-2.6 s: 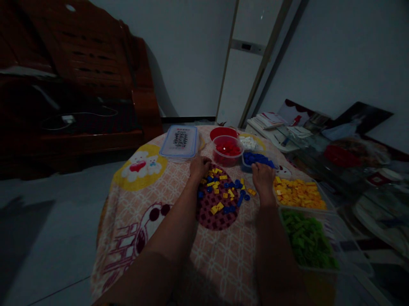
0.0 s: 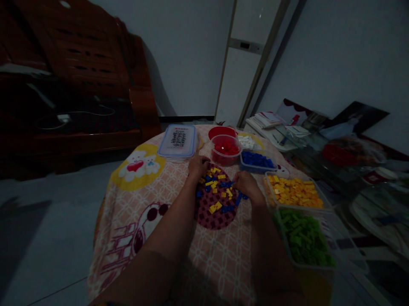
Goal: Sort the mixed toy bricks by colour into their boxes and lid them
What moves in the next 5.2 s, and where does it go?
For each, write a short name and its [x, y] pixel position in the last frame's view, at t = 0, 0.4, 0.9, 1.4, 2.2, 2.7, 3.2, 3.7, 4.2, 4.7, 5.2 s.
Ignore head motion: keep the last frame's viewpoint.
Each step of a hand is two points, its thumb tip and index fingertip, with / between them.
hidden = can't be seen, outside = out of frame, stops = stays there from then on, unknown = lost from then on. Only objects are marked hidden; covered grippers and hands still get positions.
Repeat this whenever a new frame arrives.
right hand: [235, 185]/[234, 184] [244, 167]/[246, 166] [240, 169]/[239, 169] [233, 181]/[236, 181] [256, 164]/[260, 161] [229, 184]/[226, 183] [227, 183]/[228, 184] [258, 163]/[261, 164] [232, 173]/[231, 176] [222, 185]/[222, 183] [247, 165]/[248, 165]

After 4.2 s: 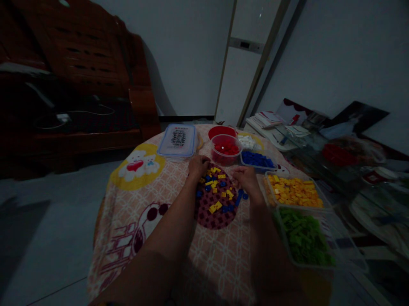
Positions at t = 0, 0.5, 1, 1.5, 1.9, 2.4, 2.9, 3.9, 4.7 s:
left hand: [207, 162]/[209, 161] [207, 162]/[209, 161] [207, 162]/[209, 160] [207, 162]/[209, 161] [207, 162]/[209, 160] [207, 162]/[209, 160] [207, 162]/[209, 161] [201, 164]/[202, 165] [211, 169]/[213, 171]
right hand: [232, 173]/[231, 176] [222, 184]/[222, 182] [247, 165]/[248, 164] [244, 170]/[244, 171] [238, 190]/[240, 190] [250, 168]/[250, 163] [247, 177]/[244, 178] [248, 188]/[244, 191] unknown

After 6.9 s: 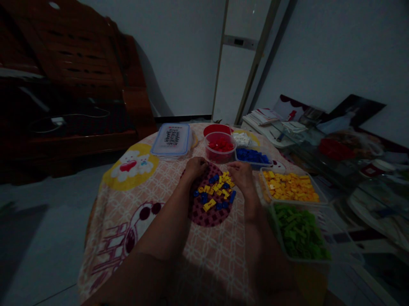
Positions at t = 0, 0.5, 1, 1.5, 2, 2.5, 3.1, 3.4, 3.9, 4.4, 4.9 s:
right hand: [228, 168]/[225, 167] [215, 181]/[215, 176] [247, 160]/[249, 155] [216, 175]/[213, 175] [212, 179]/[213, 179] [248, 161]/[251, 158] [195, 195]/[194, 193] [192, 193]/[193, 191] [241, 161]/[243, 158] [232, 168]/[230, 166] [209, 195]/[198, 198]

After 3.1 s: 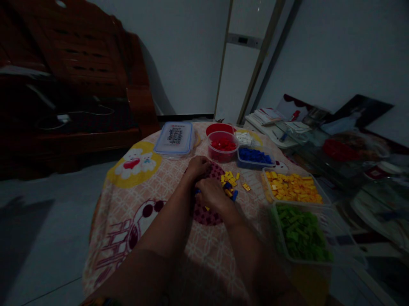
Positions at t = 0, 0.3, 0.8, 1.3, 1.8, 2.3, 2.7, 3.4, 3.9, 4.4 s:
right hand: [197, 193]/[196, 191] [195, 192]/[195, 189] [243, 161]/[246, 157] [234, 168]/[233, 166] [211, 194]/[200, 197] [205, 192]/[203, 196] [241, 162]/[243, 159] [212, 184]/[212, 185] [199, 199]/[200, 197] [248, 158]/[252, 154]

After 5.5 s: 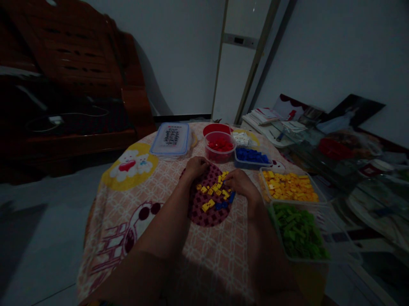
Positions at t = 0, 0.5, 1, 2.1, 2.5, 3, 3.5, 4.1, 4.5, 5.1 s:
right hand: [227, 184]/[224, 186] [250, 161]/[251, 156] [233, 193]/[235, 194] [252, 160]/[255, 154] [230, 187]/[230, 189] [214, 203]/[208, 197] unknown

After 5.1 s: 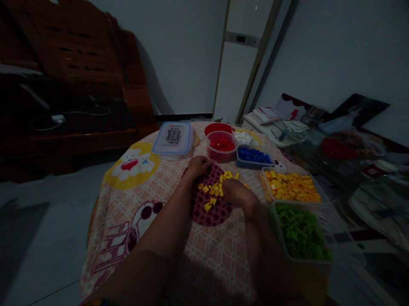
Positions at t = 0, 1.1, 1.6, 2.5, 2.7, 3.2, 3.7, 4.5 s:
bunch of yellow bricks: [216, 189] [216, 189] [216, 189] [239, 182] [251, 188] [254, 193] [255, 196] [255, 196]
left hand: [209, 163]/[209, 165] [209, 163]/[209, 165] [209, 164]/[210, 165] [236, 181]/[236, 173] [248, 182]/[249, 175] [252, 182]/[252, 183] [258, 174]/[260, 172] [242, 175]/[243, 172]
right hand: [226, 197]/[221, 195] [241, 186]/[239, 177] [272, 196]/[268, 187] [271, 200]/[263, 192] [271, 200]/[262, 192] [272, 203]/[263, 196] [285, 200]/[278, 194] [286, 201]/[278, 198]

